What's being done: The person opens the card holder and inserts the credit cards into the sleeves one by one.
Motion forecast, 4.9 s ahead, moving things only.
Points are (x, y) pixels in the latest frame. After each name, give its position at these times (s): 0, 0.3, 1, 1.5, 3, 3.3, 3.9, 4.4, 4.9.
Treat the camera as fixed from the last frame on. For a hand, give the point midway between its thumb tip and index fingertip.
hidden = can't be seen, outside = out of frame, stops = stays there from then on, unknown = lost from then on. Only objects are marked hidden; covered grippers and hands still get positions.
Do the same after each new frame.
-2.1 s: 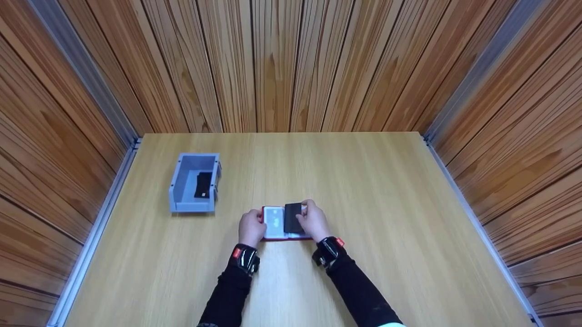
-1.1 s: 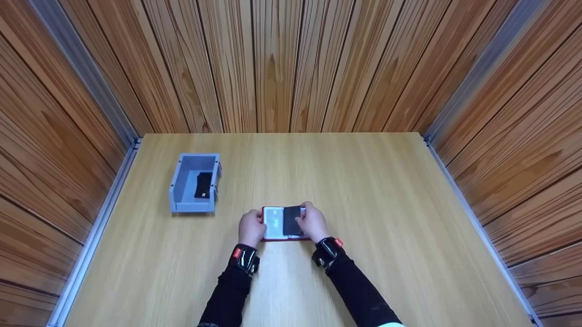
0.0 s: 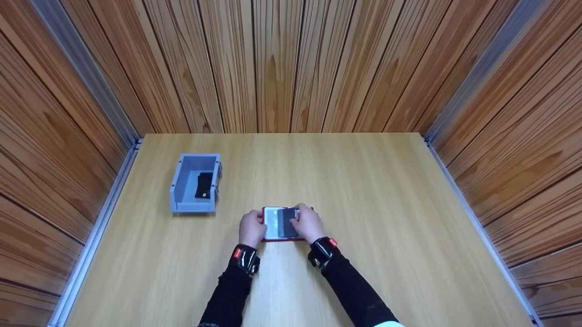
black credit card: (287, 223) (287, 223) (280, 222) (278, 223) stops

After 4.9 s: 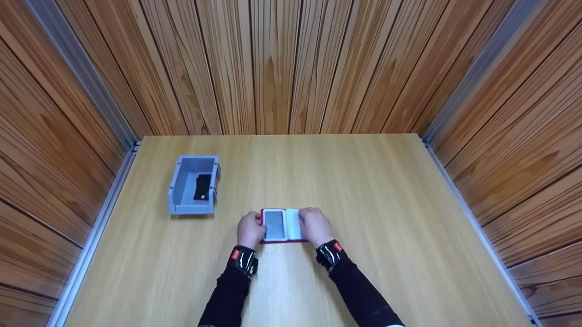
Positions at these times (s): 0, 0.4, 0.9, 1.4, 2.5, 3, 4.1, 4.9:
right hand: (305, 218) (304, 219) (302, 220) (299, 221) (292, 223) (291, 221) (282, 220) (282, 219)

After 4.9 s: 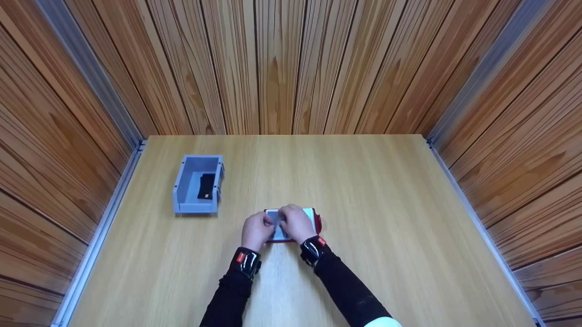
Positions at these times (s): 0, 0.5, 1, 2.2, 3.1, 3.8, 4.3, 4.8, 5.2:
left hand: (276, 226) (272, 227) (272, 227) (270, 228) (258, 213) (221, 182) (208, 178) (209, 183) (211, 186)

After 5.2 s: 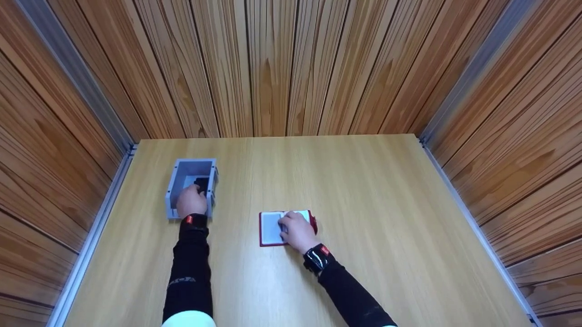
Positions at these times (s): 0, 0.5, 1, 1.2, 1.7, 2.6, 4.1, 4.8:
black credit card: (201, 187) (200, 187) (200, 186) (200, 187) (200, 187) (201, 188) (191, 168) (209, 171)
left hand: (205, 190) (205, 195) (206, 197) (206, 194) (208, 193) (202, 191) (189, 174) (206, 177)

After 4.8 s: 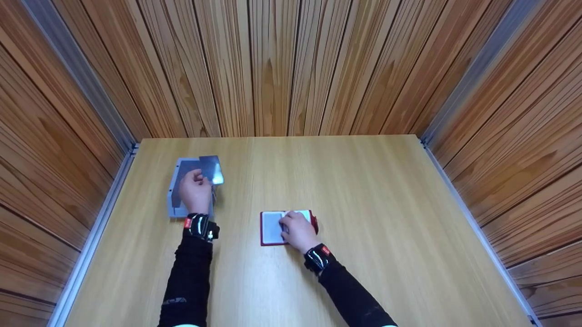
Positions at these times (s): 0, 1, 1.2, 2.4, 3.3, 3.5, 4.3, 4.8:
black credit card: (211, 170) (235, 182) (240, 186) (271, 205) (280, 209) (280, 209) (286, 211) (291, 214)
left hand: (208, 176) (232, 189) (236, 192) (267, 211) (276, 215) (277, 216) (275, 217) (267, 222)
right hand: (286, 228) (285, 228) (286, 228) (295, 202) (292, 204) (292, 205) (298, 205) (302, 208)

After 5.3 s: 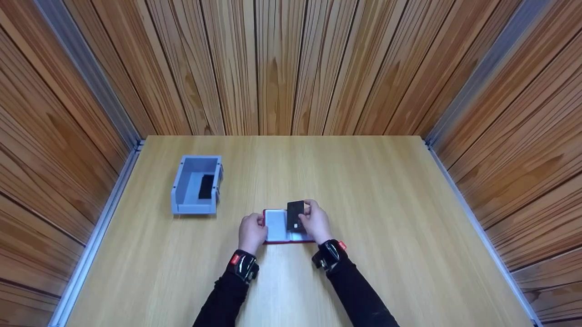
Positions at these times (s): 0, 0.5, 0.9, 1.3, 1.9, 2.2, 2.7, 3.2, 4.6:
black credit card: (296, 216) (295, 218) (294, 219) (294, 220) (292, 220) (291, 222) (291, 225) (288, 225) (278, 226)
right hand: (307, 209) (306, 211) (304, 212) (304, 213) (303, 213) (303, 216) (301, 218) (298, 218) (290, 224)

